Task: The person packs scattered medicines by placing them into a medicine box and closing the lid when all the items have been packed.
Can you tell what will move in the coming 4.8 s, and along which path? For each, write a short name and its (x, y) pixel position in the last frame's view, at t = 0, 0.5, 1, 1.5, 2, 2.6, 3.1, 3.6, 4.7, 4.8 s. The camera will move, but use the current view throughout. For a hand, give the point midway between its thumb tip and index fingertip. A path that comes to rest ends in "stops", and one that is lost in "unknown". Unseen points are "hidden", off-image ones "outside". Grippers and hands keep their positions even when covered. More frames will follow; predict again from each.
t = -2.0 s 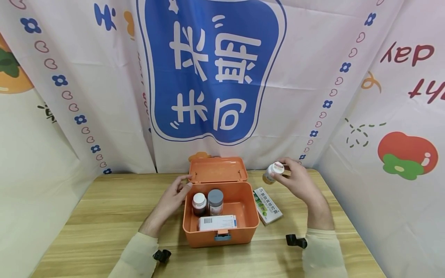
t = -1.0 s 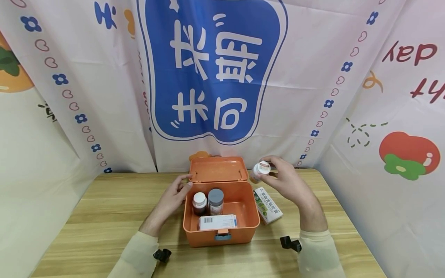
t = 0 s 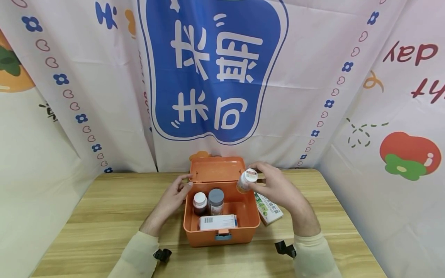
white-capped pill bottle with orange label: (247, 181) (243, 184) (238, 190) (234, 195) (231, 200) stops
right hand: (239, 179) (235, 182) (230, 188) (226, 194) (223, 199) (222, 201) (223, 195) (229, 188) (248, 180) (250, 180)

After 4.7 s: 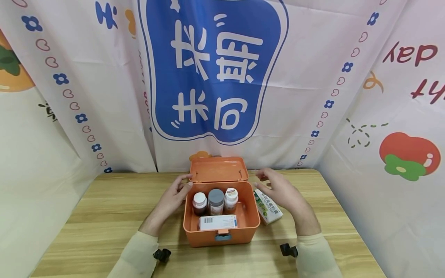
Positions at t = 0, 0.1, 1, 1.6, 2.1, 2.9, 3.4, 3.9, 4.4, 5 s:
green and white medicine carton: (268, 205) (268, 205) (268, 205) (267, 205) (268, 205) (267, 205) (267, 200) (267, 191) (267, 185) (266, 177)
right hand: (248, 180) (249, 180) (254, 188) (252, 191) (251, 197) (250, 197) (253, 193) (255, 187) (255, 181) (253, 175)

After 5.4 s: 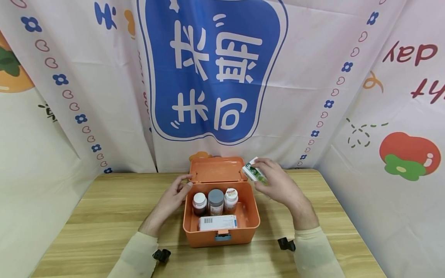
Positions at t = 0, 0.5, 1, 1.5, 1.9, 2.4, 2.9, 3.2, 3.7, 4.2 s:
green and white medicine carton: (257, 175) (247, 177) (238, 180) (230, 186) (226, 192) (220, 200) (213, 205) (211, 210) (210, 211) (208, 216)
right hand: (247, 175) (237, 178) (228, 182) (221, 190) (217, 197) (209, 205) (204, 213) (201, 216) (200, 218) (198, 223)

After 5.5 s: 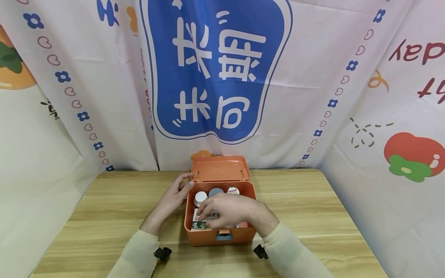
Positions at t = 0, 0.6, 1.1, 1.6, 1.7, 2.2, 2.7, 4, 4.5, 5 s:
left hand: (188, 177) (189, 177) (188, 178) (187, 177) (187, 177) (186, 176) (184, 175) (186, 169) (186, 167) (186, 165)
right hand: (198, 223) (201, 207) (209, 197) (219, 187) (220, 185) (230, 173) (239, 168) (240, 171) (240, 169) (241, 166)

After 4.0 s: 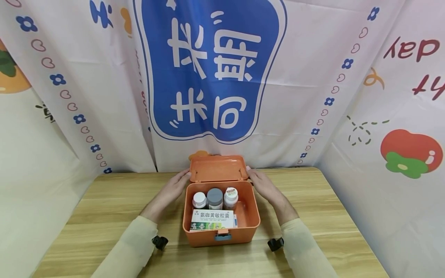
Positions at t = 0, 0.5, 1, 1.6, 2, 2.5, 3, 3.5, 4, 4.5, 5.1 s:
orange medicine box with hinged lid: (220, 204) (221, 203) (220, 201) stops
left hand: (184, 170) (184, 168) (184, 166) (183, 161) (182, 160) (181, 159) (181, 159) stops
right hand: (238, 171) (238, 169) (239, 166) (240, 161) (241, 160) (242, 158) (244, 158) stops

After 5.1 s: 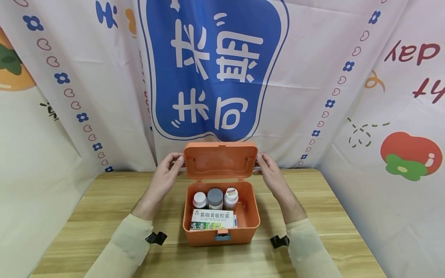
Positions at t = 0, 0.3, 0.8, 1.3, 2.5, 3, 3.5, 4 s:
orange medicine box with hinged lid: (221, 197) (221, 198) (221, 200) (221, 203) (221, 208) (221, 206) stops
left hand: (179, 156) (179, 158) (180, 161) (182, 168) (186, 172) (186, 173) (186, 176) (186, 179)
right hand: (249, 157) (248, 158) (246, 159) (244, 166) (242, 176) (242, 175) (241, 176) (240, 179)

